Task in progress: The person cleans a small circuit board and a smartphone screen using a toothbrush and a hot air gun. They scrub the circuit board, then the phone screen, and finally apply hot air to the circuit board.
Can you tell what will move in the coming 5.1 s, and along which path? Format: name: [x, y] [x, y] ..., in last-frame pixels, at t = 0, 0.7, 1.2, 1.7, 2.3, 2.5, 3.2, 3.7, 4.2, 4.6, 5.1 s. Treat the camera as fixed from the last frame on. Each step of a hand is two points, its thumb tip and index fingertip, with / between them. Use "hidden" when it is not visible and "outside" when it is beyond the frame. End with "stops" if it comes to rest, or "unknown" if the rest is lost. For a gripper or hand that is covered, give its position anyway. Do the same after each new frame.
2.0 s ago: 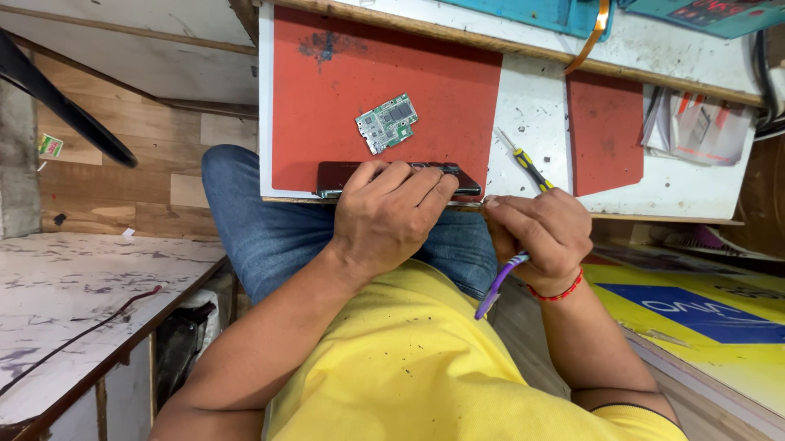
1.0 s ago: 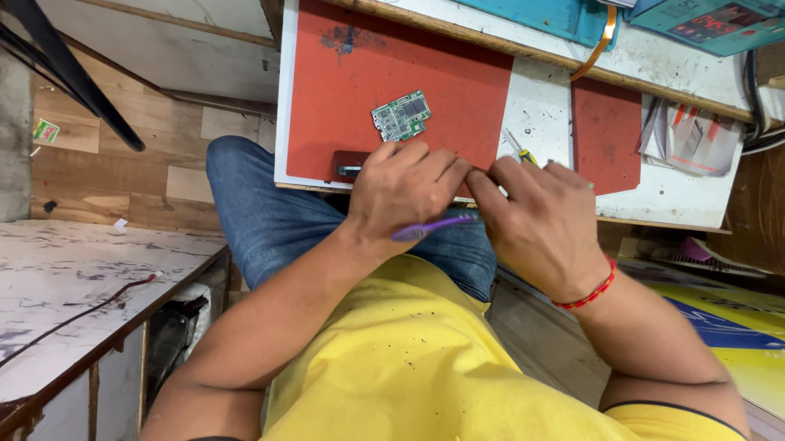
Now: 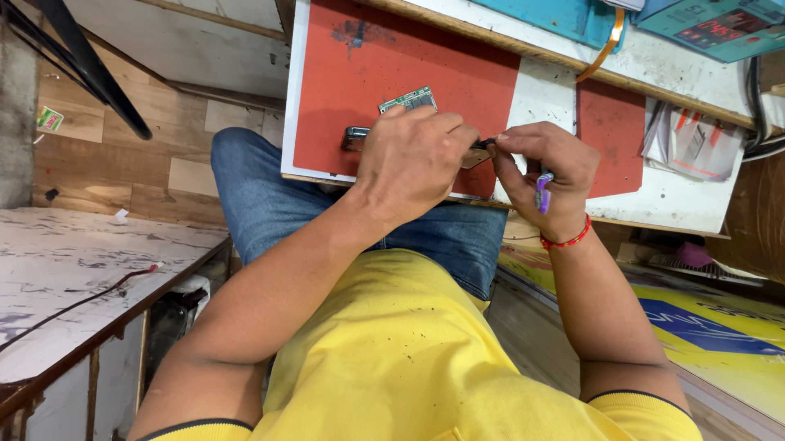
purple toothbrush: [543, 190] [559, 77] outside [494, 3] [557, 162] [550, 161] [667, 53] [535, 72] [505, 91] [544, 112] [569, 118]
dark SIM tray: [487, 143] [515, 85] [495, 96] [495, 96] [495, 96] [495, 96] [495, 96] [495, 96] [507, 99] [521, 103] [526, 118]
white SIM tray: hidden outside outside outside [499, 139] [493, 141] hidden hidden outside stops
left hand: [452, 147]/[462, 145] [465, 151]/[474, 145] [468, 156]/[472, 146] [469, 157]/[472, 143] [462, 151]/[463, 146] [462, 152]/[461, 145] [463, 150]/[465, 141] [467, 151]/[467, 138] [470, 150]/[472, 139] stops
right hand: [494, 148]/[501, 142] [522, 89]/[518, 80] outside outside [504, 141]/[514, 130] [501, 140]/[511, 130] [597, 35]/[621, 29] [515, 81]/[519, 61] [492, 109]/[507, 88] [513, 117]/[511, 100] [521, 127]/[522, 109]

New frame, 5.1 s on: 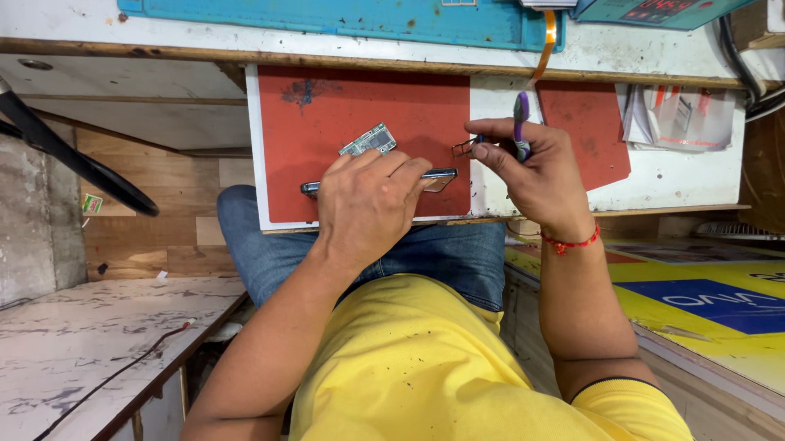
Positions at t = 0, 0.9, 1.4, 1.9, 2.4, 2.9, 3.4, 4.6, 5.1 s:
purple toothbrush: [520, 132] [480, 185] [454, 191] [484, 194] [530, 121] [498, 111] [527, 116] [436, 182] [465, 187]
dark SIM tray: [466, 147] [434, 171] [435, 175] [437, 179] [456, 160] [462, 160] [459, 151] hidden hidden
right hand: [476, 149]/[474, 131] [460, 165]/[454, 160] [456, 172]/[443, 165] [473, 170]/[454, 154] [476, 146]/[472, 140] [465, 137]/[486, 142] [475, 159]/[478, 145] [443, 171]/[428, 157] [437, 169]/[434, 160]

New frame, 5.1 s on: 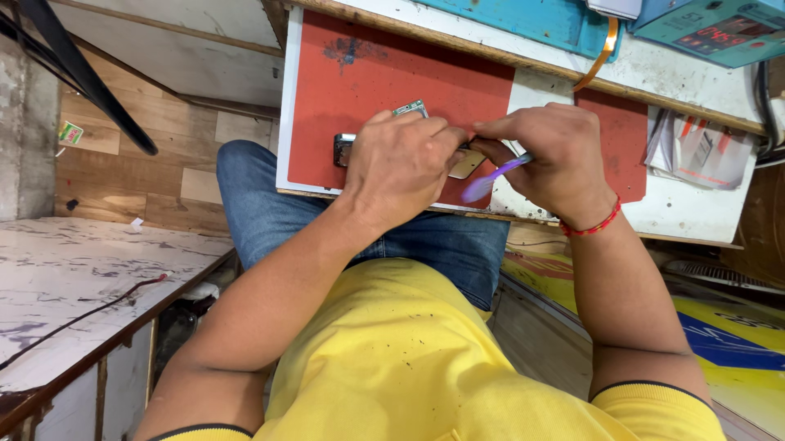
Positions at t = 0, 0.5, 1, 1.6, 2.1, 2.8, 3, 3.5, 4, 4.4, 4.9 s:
purple toothbrush: [507, 168] [543, 164] [494, 186] [517, 195] [517, 262] [497, 259] [496, 257] [495, 254] [500, 202] [525, 199] [542, 201]
dark SIM tray: hidden [484, 140] hidden hidden [492, 193] [481, 193] [479, 195] [479, 191] hidden hidden hidden
left hand: [457, 149]/[455, 141] [457, 153]/[458, 143] [459, 153]/[459, 140] [455, 155]/[462, 144] [454, 174]/[464, 157] [453, 175]/[462, 157] [452, 176]/[461, 158] [452, 177]/[461, 160] [452, 162]/[465, 146] [453, 154]/[494, 129] [457, 156]/[484, 135]
right hand: [480, 145]/[482, 134] [483, 141]/[497, 140] [485, 149]/[485, 148] [488, 156]/[497, 156] [502, 192]/[507, 210] [486, 201]/[488, 210] [488, 202]/[490, 207] [486, 198]/[495, 210] [494, 166]/[491, 161] [483, 160]/[498, 144] [487, 158]/[495, 139]

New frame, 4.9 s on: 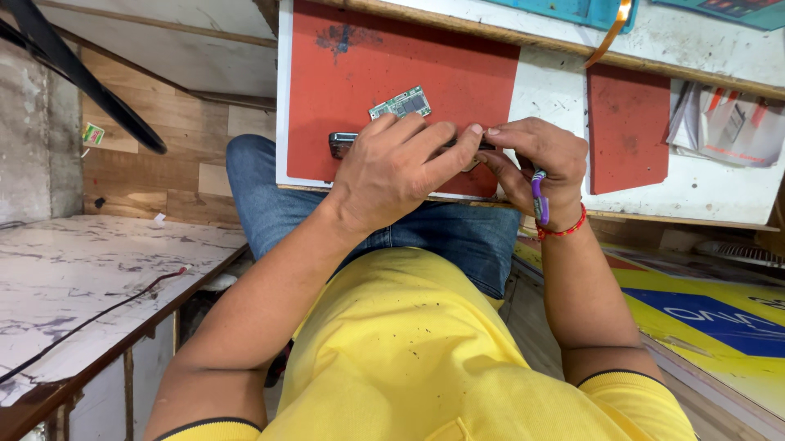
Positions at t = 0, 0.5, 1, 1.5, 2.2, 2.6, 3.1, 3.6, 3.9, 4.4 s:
black smartphone: [411, 148] [407, 148] [403, 148] [366, 49] [365, 39] stops
purple toothbrush: [538, 192] [530, 194] [516, 193] [490, 50] [477, 49] [527, 11] [491, 42] [459, 40] [452, 37] [491, 41]
dark SIM tray: hidden [475, 143] hidden hidden hidden outside hidden hidden hidden hidden
left hand: [448, 150]/[473, 128] [458, 152]/[463, 135] [451, 143]/[457, 130] [431, 42]/[426, 26] [418, 45]/[412, 25] [420, 42]/[414, 25] [420, 37]/[413, 23] [427, 42]/[414, 26] [423, 42]/[418, 28] [419, 44]/[415, 18]
right hand: [482, 150]/[487, 130] [491, 148]/[495, 145] [488, 146]/[486, 137] [459, 26]/[458, 13] [453, 33]/[446, 21] outside [466, 17]/[466, 3] [454, 22]/[455, 18] [450, 24]/[450, 22] [471, 30]/[456, 18]

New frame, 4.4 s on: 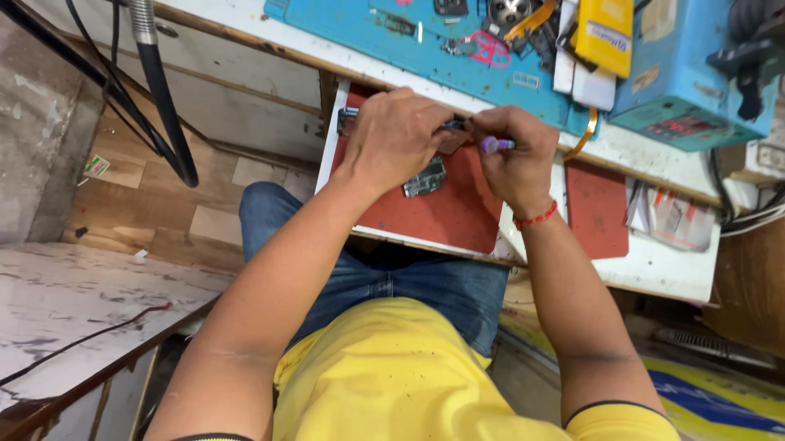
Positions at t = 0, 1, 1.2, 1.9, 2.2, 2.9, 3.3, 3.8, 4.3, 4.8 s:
purple toothbrush: [499, 145] [548, 115] [512, 135] [472, 141] [460, 149] [487, 152] [482, 160] [471, 165] [478, 152] [571, 134]
dark SIM tray: hidden [495, 112] hidden hidden hidden hidden hidden hidden hidden [517, 133]
right hand: [484, 134]/[475, 125] [506, 113]/[503, 105] [494, 127]/[487, 119] [469, 127]/[467, 124] [468, 131]/[460, 123] [473, 132]/[467, 124] [469, 133]/[473, 133] [466, 135]/[464, 134] [469, 133]/[465, 131] [519, 126]/[522, 118]

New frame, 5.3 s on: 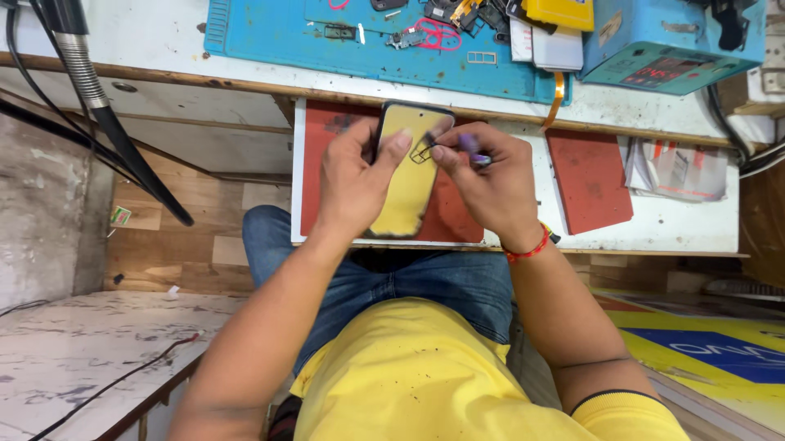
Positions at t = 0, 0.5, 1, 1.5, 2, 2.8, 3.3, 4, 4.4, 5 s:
black smartphone: [408, 169] [451, 223] [663, 200] [662, 185] [659, 209] stops
purple toothbrush: [475, 152] [496, 186] [744, 183] [774, 169] [509, 144] hidden hidden [416, 194] [411, 199] [398, 217]
dark SIM tray: [423, 151] [472, 192] [695, 178] [681, 182] [664, 188] stops
left hand: [403, 136]/[400, 138] [450, 199]/[450, 187] [431, 216]/[433, 219] [356, 232]/[359, 231] [382, 206]/[359, 169] [391, 209]/[366, 185] [392, 222]/[370, 193] [387, 206]/[366, 190] [378, 209]/[355, 182] [378, 217]/[354, 191]
right hand: [442, 152]/[446, 142] [465, 195]/[461, 191] [706, 176]/[717, 177] [718, 161]/[755, 156] [509, 177]/[520, 151] [541, 168]/[547, 140] [383, 125]/[373, 101] [431, 207]/[412, 182] [434, 222]/[400, 190] [433, 239]/[394, 212]

